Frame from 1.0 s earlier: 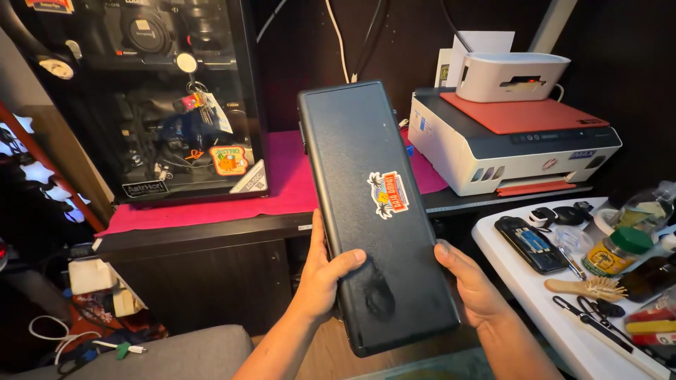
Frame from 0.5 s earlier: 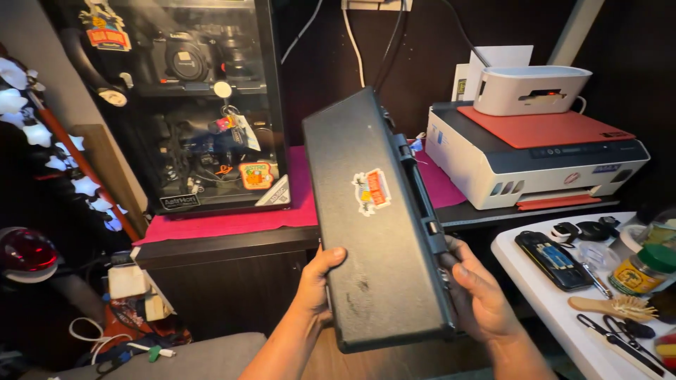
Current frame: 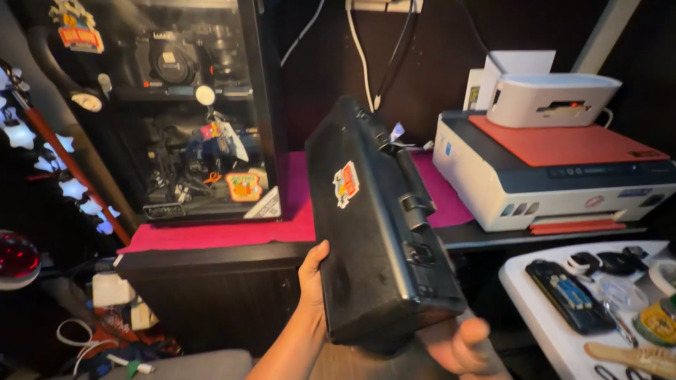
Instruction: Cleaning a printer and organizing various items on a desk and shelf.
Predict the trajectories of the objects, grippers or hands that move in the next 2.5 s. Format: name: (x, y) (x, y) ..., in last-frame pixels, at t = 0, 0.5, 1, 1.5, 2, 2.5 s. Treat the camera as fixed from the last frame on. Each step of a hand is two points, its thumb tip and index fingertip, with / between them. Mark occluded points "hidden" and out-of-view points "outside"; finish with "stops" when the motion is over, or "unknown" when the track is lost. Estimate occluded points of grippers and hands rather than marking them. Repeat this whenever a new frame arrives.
black hard case with sticker: (375, 225) (379, 195) (380, 190) (437, 196) (398, 193) (387, 195)
left hand: (325, 242)/(361, 231) (332, 218)/(360, 208) (353, 225)/(375, 218) (323, 183)/(321, 166) (333, 223)/(309, 184) (332, 227)/(306, 198)
right hand: (479, 330)/(423, 253) (450, 252)/(407, 246) (466, 257)/(461, 229) (536, 242)/(555, 194) (495, 203)/(482, 159) (475, 201)/(464, 156)

